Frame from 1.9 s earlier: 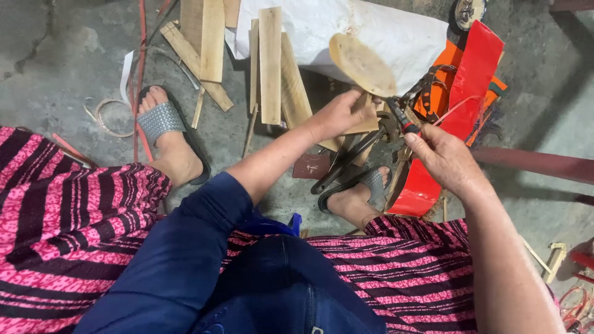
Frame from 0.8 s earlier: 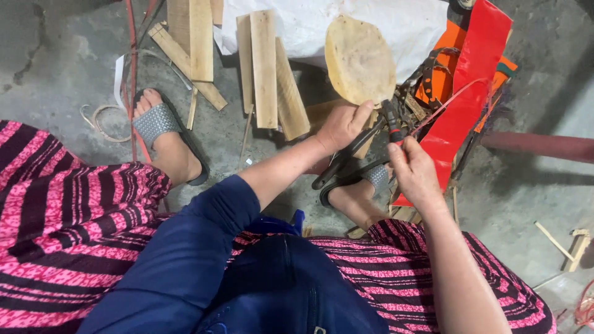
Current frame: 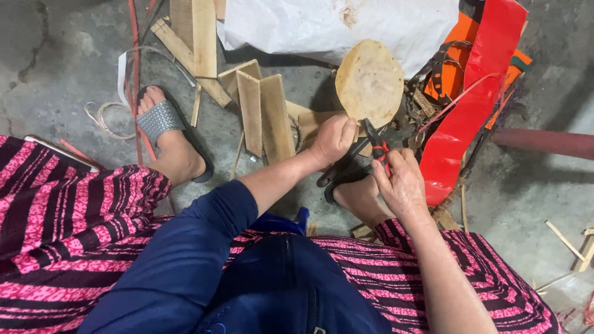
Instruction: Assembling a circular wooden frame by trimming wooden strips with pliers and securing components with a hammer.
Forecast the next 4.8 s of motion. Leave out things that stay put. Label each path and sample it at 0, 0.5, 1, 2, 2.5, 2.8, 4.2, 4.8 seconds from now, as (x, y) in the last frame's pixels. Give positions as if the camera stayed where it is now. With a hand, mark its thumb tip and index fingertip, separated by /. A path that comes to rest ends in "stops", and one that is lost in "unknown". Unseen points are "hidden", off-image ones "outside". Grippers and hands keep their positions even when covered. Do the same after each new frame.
round tan drumhead disc: (369, 83) (371, 86) (369, 89) (364, 104) (359, 106) (375, 98) (375, 96) (374, 91)
bunch of linked wooden slats: (269, 116) (269, 117) (268, 116) (279, 102) (280, 102) (282, 100) (281, 91) (282, 87)
left hand: (353, 120)/(348, 134) (356, 123)/(350, 137) (355, 124)/(349, 136) (350, 142)/(354, 134) (350, 142)/(354, 136) (356, 137)/(356, 133) (359, 135)/(366, 126) (362, 131)/(365, 125)
right hand: (374, 162)/(386, 167) (375, 162)/(387, 164) (370, 165)/(382, 166) (375, 174)/(376, 164) (370, 180)/(369, 174) (384, 170)/(395, 155) (381, 170)/(381, 161) (374, 168)/(373, 164)

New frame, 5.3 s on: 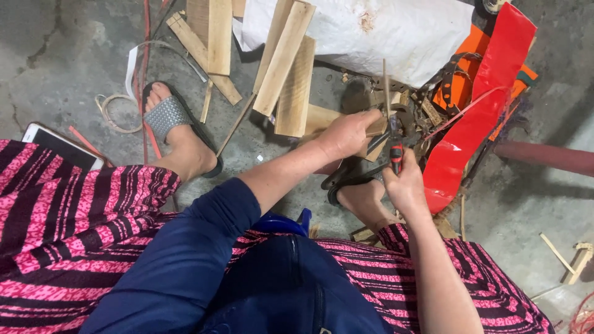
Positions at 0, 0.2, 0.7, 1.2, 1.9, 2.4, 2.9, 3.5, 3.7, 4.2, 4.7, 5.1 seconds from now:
round tan drumhead disc: (386, 95) (384, 96) (389, 92) (400, 78) (420, 70) (412, 71) (411, 75) (413, 65) (394, 86) (402, 100) (404, 112) (401, 61)
red and black pliers: (396, 151) (394, 152) (397, 151) (403, 142) (415, 138) (412, 140) (409, 147) (408, 144) (443, 141) (448, 130) (441, 136) (465, 135)
bunch of linked wooden slats: (292, 89) (292, 90) (296, 89) (296, 86) (304, 80) (305, 73) (304, 72) (303, 73) (303, 73) (305, 86) (308, 91) (309, 94)
left hand: (374, 136)/(379, 127) (370, 136)/(377, 127) (377, 133)/(383, 128) (377, 132)/(379, 125) (393, 126)/(397, 117) (390, 128)/(395, 118) (392, 127)/(399, 118) (388, 129)/(396, 114) (384, 122)/(387, 109) (393, 138)/(398, 129) (392, 140)/(386, 153) (389, 126)/(389, 117)
right hand: (390, 173)/(394, 158) (381, 174)/(378, 162) (385, 170)/(390, 160) (400, 164)/(419, 143) (409, 161)/(429, 139) (406, 162)/(425, 142) (393, 164)/(395, 151) (386, 163)/(388, 142) (413, 158)/(417, 129) (432, 140)/(446, 125) (436, 140)/(455, 125) (441, 145)/(448, 129)

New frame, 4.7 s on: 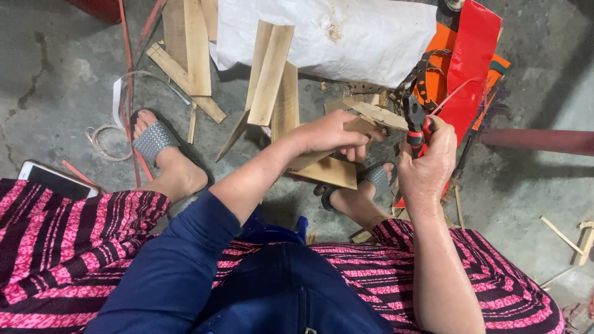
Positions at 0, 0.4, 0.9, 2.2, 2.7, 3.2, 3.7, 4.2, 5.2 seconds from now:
round tan drumhead disc: (376, 114) (368, 66) (362, 97) (352, 115) (353, 117) (350, 106) (352, 115) (375, 113) (362, 128)
red and black pliers: (416, 133) (438, 129) (405, 143) (395, 138) (381, 147) (390, 141) (388, 141) (369, 147) (439, 136)
bunch of linked wooden slats: (283, 104) (286, 107) (282, 105) (276, 106) (278, 109) (279, 109) (279, 110) (281, 114) (282, 116)
left hand: (368, 141)/(365, 155) (365, 129)/(364, 120) (359, 131)/(367, 117) (347, 136)/(352, 124) (350, 139)/(352, 130) (368, 142)/(358, 136) (347, 120)/(353, 142) (345, 112)/(346, 148) (357, 127)/(335, 150)
right hand: (412, 137)/(426, 121) (416, 141)/(421, 125) (400, 163)/(399, 135) (394, 164)/(398, 136) (387, 167)/(384, 139) (378, 157)/(376, 134) (373, 157)/(374, 129) (370, 158)/(367, 131) (423, 169)/(429, 124)

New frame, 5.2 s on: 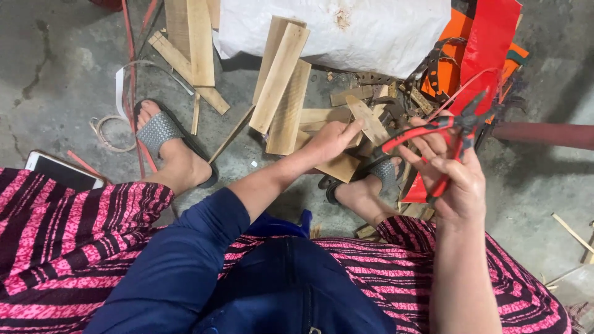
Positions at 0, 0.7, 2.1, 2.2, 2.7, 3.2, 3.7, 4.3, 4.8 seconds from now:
round tan drumhead disc: (368, 121) (370, 115) (370, 113) (368, 114) (362, 128) (383, 99) (370, 105) (361, 106) (372, 95)
red and black pliers: (450, 130) (461, 135) (381, 146) (383, 149) (381, 150) (385, 141) (384, 144) (388, 149) (388, 139)
left hand: (364, 119)/(340, 143) (362, 109)/(337, 127) (360, 124)/(362, 133) (369, 145)/(366, 130) (361, 143)/(356, 141) (364, 134)/(358, 134) (363, 137)/(359, 138) (366, 136)/(362, 136) (368, 131)/(364, 131)
right hand: (432, 164)/(439, 117) (444, 171)/(454, 118) (386, 169)/(385, 134) (385, 169)/(384, 144) (381, 170)/(375, 151) (391, 156)/(396, 133) (383, 166)/(385, 144) (383, 170)/(374, 152) (390, 161)/(396, 136)

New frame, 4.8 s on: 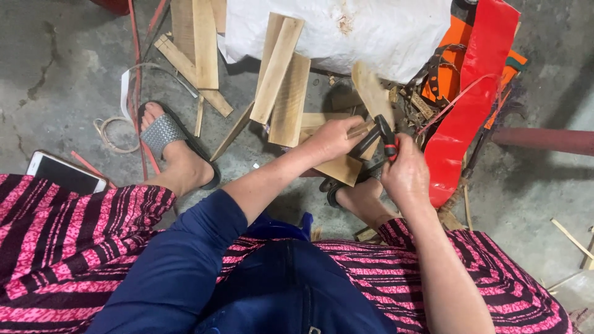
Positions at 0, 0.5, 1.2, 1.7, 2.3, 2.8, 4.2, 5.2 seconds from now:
round tan drumhead disc: (373, 98) (372, 98) (376, 95) (377, 98) (376, 97) (375, 94) (370, 94) (477, 72)
red and black pliers: (389, 143) (389, 142) (391, 145) (392, 151) (395, 141) (395, 137) (395, 138) (526, 116)
left hand: (369, 135)/(365, 134) (370, 135)/(365, 134) (374, 134)/(366, 133) (374, 133)/(375, 137) (375, 137)/(372, 131) (373, 134)/(369, 130) (376, 133)/(373, 131) (509, 113)/(475, 2)
right hand: (390, 164)/(396, 140) (391, 162)/(397, 139) (384, 168)/(389, 145) (380, 171)/(377, 149) (395, 162)/(403, 136) (397, 157)/(407, 131) (385, 162)/(384, 141) (497, 146)/(487, 142)

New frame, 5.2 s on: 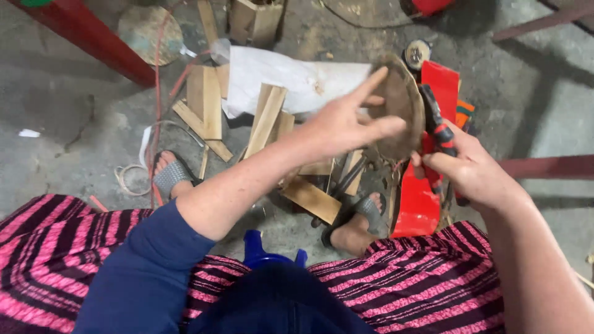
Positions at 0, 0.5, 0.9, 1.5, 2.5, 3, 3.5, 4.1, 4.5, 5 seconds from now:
round tan drumhead disc: (397, 107) (401, 62) (392, 72) (359, 11) (232, 26) (235, 19) outside (370, 46) (373, 94) (331, 84)
red and black pliers: (441, 135) (398, 77) (411, 71) (486, 47) (469, 63) (465, 62) outside (505, 59) (464, 42) (437, 40)
left hand: (406, 124)/(387, 67) (370, 77)/(377, 66) (365, 58)/(366, 63) outside (184, 15)/outside (197, 8)/outside (239, 2)/outside (303, 46)/outside (349, 13)/outside (343, 37)/(340, 51)
right hand: (428, 158)/(421, 155) (394, 106)/(389, 80) (407, 110)/(397, 73) (474, 76)/(465, 51) (464, 74)/(457, 83) (456, 73)/(464, 74) (461, 24)/outside (454, 73)/(472, 41) (429, 66)/(437, 37) (424, 53)/(429, 12)

